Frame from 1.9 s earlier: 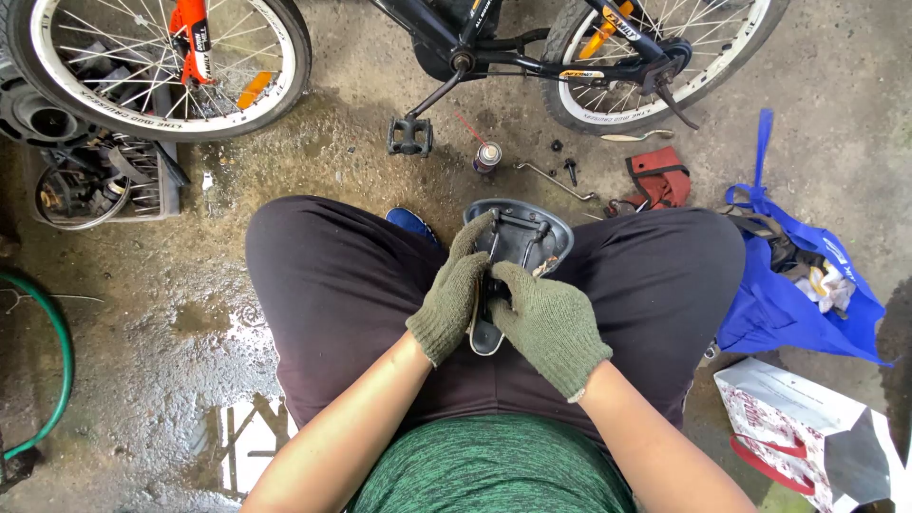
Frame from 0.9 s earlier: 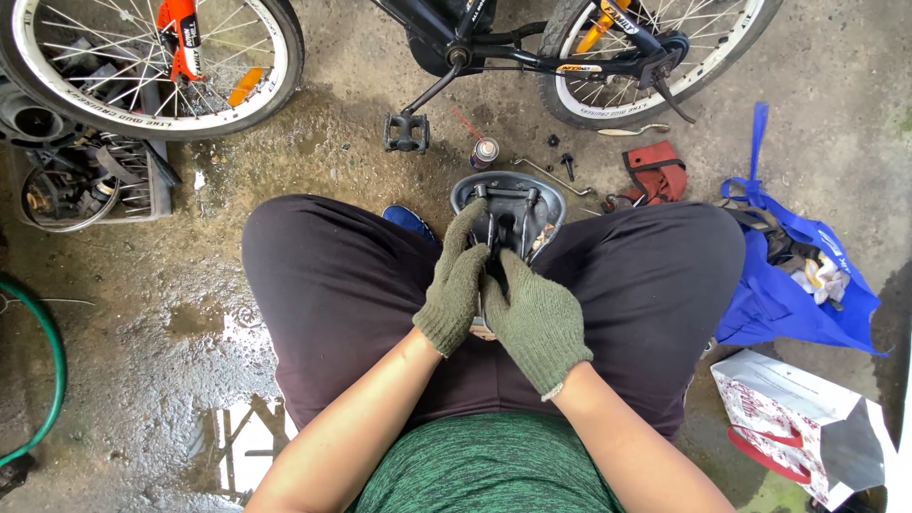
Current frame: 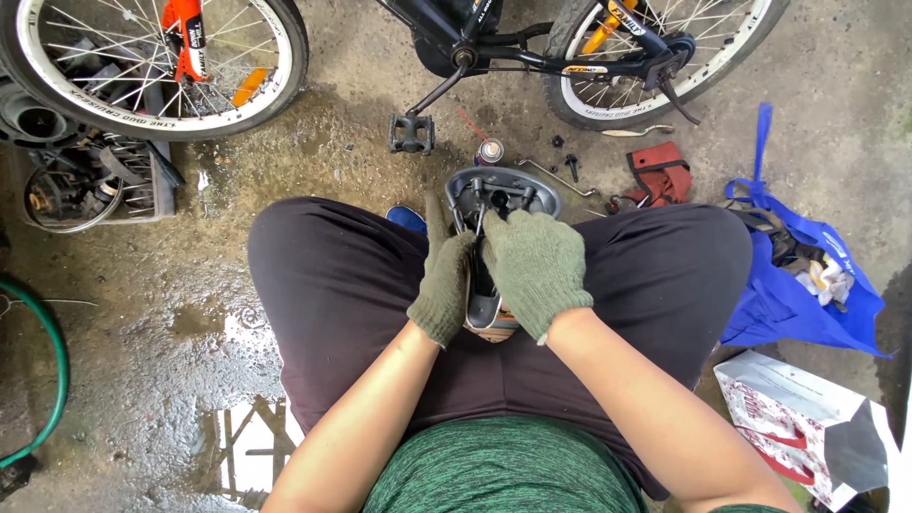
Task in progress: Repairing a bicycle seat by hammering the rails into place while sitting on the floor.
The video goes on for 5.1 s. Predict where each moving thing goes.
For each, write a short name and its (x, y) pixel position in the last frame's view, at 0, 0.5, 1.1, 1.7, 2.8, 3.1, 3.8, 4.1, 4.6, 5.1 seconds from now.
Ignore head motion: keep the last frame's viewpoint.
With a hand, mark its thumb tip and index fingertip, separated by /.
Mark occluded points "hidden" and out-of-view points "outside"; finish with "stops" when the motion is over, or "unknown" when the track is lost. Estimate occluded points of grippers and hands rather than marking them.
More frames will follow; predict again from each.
black bicycle saddle: (494, 232) (489, 230) (495, 231) (487, 233) (483, 228) (485, 226) (488, 225) (488, 224) (483, 217) (476, 211)
small metal saddle clamp piece: hidden hidden hidden hidden hidden hidden hidden (541, 285) (508, 252) (507, 245)
left hand: (464, 243)/(435, 197) (479, 201)/(467, 173) (483, 197)/(466, 175) (471, 201)/(457, 183) (466, 198)/(447, 180) (486, 202)/(444, 169) (490, 240)/(443, 184) (483, 235)/(444, 180) (482, 238)/(435, 183) (478, 240)/(422, 178)
right hand: (493, 238)/(501, 225) (478, 290)/(488, 260) (497, 263)/(498, 262) (491, 279)/(477, 267) (479, 274)/(477, 249) (482, 280)/(483, 245) (472, 277)/(488, 251) (550, 237)/(544, 215) (505, 271)/(549, 202) (501, 252)/(519, 202)

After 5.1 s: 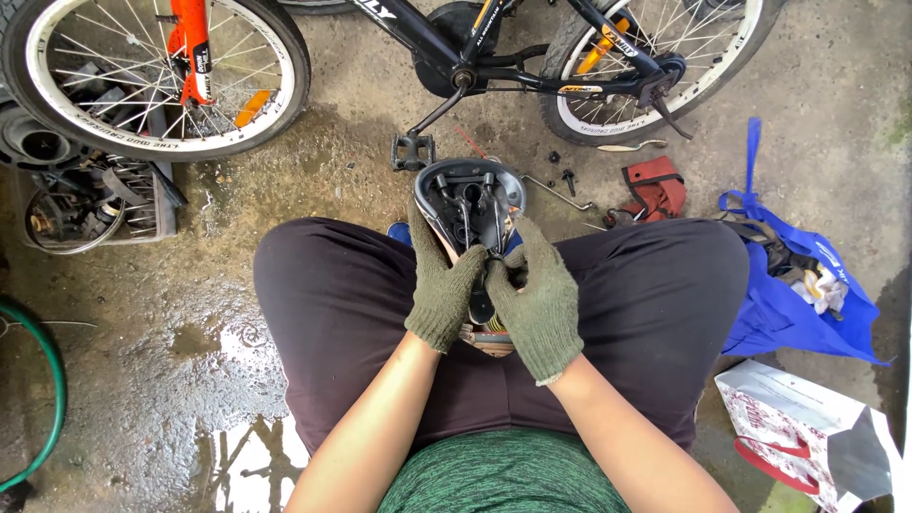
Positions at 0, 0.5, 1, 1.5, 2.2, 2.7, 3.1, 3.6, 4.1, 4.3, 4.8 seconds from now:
left hand: (477, 256)/(421, 197) (472, 235)/(405, 185) (478, 250)/(416, 199) (487, 232)/(417, 187) (496, 247)/(431, 193) (505, 251)/(436, 191) (507, 253)/(444, 185) (509, 258)/(449, 191) (487, 268)/(431, 200) (493, 266)/(433, 199) (497, 272)/(440, 201)
right hand: (500, 268)/(517, 219) (497, 265)/(501, 250) (497, 281)/(494, 261) (508, 270)/(506, 250) (493, 260)/(505, 236) (498, 261)/(519, 236) (491, 254)/(516, 227) (503, 259)/(528, 252) (502, 261)/(519, 251) (505, 260)/(521, 249) (514, 256)/(529, 237)

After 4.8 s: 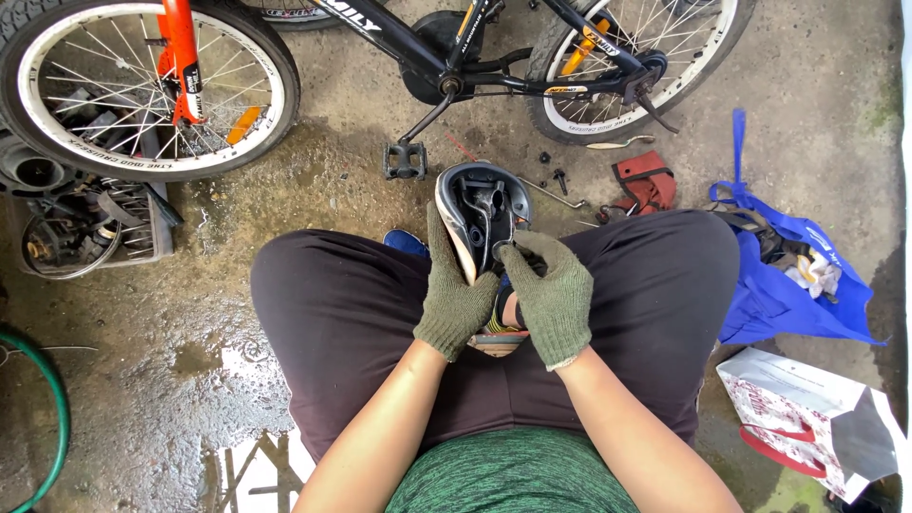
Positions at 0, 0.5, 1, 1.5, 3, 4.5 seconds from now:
black bicycle saddle: (482, 229) (492, 234) (599, 238) (599, 236) (600, 234) (621, 240)
small metal saddle clamp piece: (503, 247) (516, 249) hidden hidden hidden (626, 219)
left hand: (491, 274)/(432, 206) (497, 280)/(443, 208) (585, 299)/(551, 194) (608, 271)/(555, 177) (609, 243)/(560, 148) (616, 231)/(623, 203)
right hand: (506, 257)/(521, 238) (514, 261)/(529, 225) (607, 252)/(693, 194) (606, 241)/(624, 214) (602, 253)/(670, 174) (632, 235)/(634, 215)

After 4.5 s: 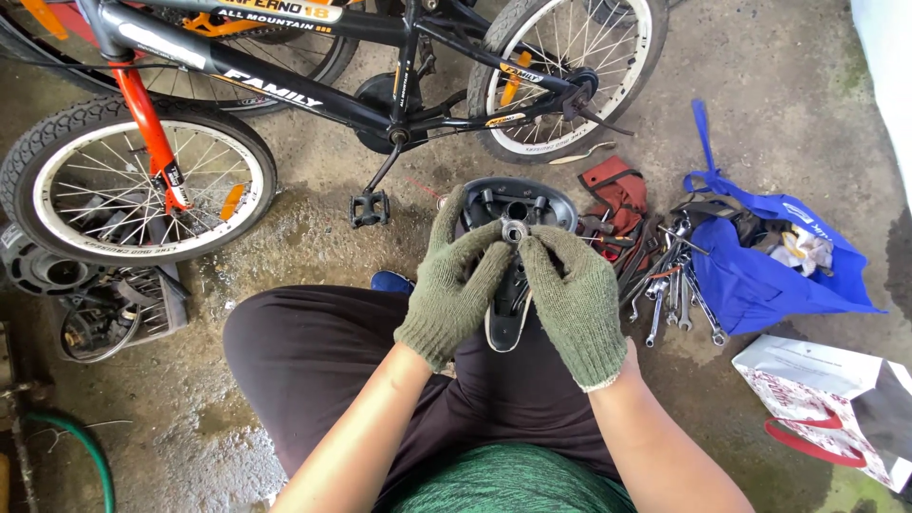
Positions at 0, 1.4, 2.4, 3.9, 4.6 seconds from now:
small metal saddle clamp piece: (514, 232) hidden hidden (537, 241) (545, 242)
right hand: (522, 246)/(526, 227) (502, 285)/(510, 242) (516, 282)/(527, 259) (522, 247)/(532, 235) (529, 256)/(535, 219)

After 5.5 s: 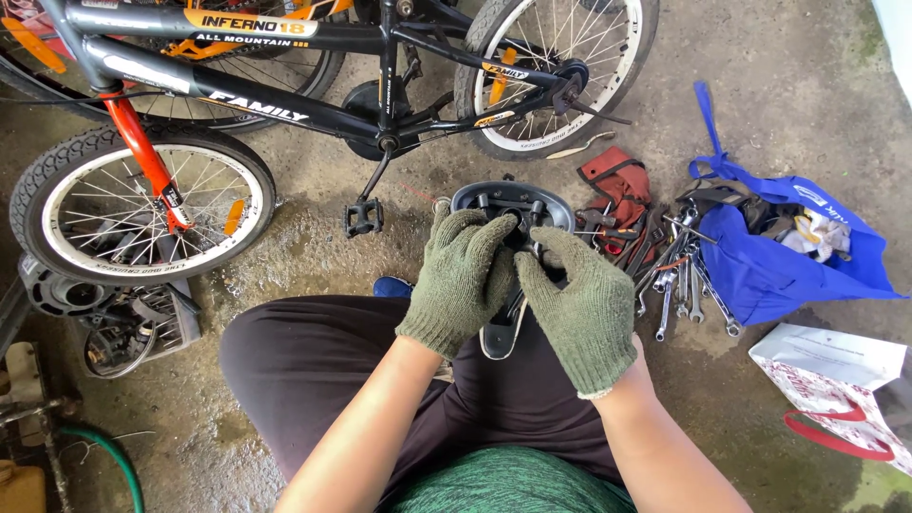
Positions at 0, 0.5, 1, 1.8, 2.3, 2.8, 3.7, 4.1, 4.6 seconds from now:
left hand: (513, 257)/(517, 216) (517, 254)/(522, 216) (508, 261)/(505, 226) (520, 271)/(513, 242) (518, 277)/(513, 244) (508, 273)/(500, 239) (489, 285)/(485, 271) (492, 277)/(490, 268) (489, 284)/(504, 278)
right hand: (524, 261)/(535, 227) (536, 255)/(548, 234) (517, 262)/(527, 247) (525, 280)/(528, 252) (546, 277)/(528, 261) (519, 287)/(512, 275) (511, 300)/(500, 274) (504, 321)/(496, 289) (516, 302)/(508, 275)

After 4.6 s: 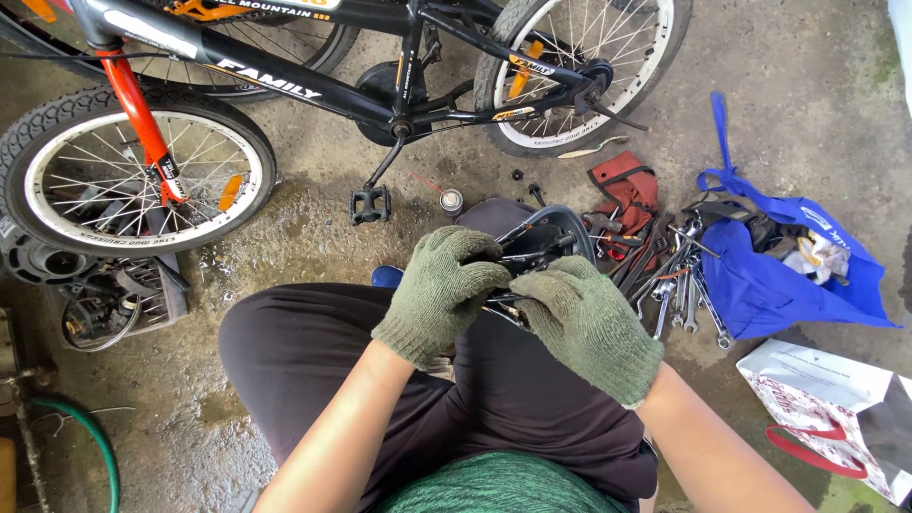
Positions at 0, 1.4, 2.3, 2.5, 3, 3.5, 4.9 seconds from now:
left hand: (497, 279)/(513, 273) (500, 291)/(505, 280) (503, 287)/(512, 271) (502, 279)/(519, 269) (501, 282)/(520, 279) (489, 294)/(510, 281) (522, 305)/(527, 288)
right hand: (523, 298)/(516, 271) (561, 279)/(557, 269) (548, 293)/(537, 256) (541, 296)/(535, 251) (540, 305)/(530, 260) (533, 303)/(529, 266) (558, 294)/(534, 255)

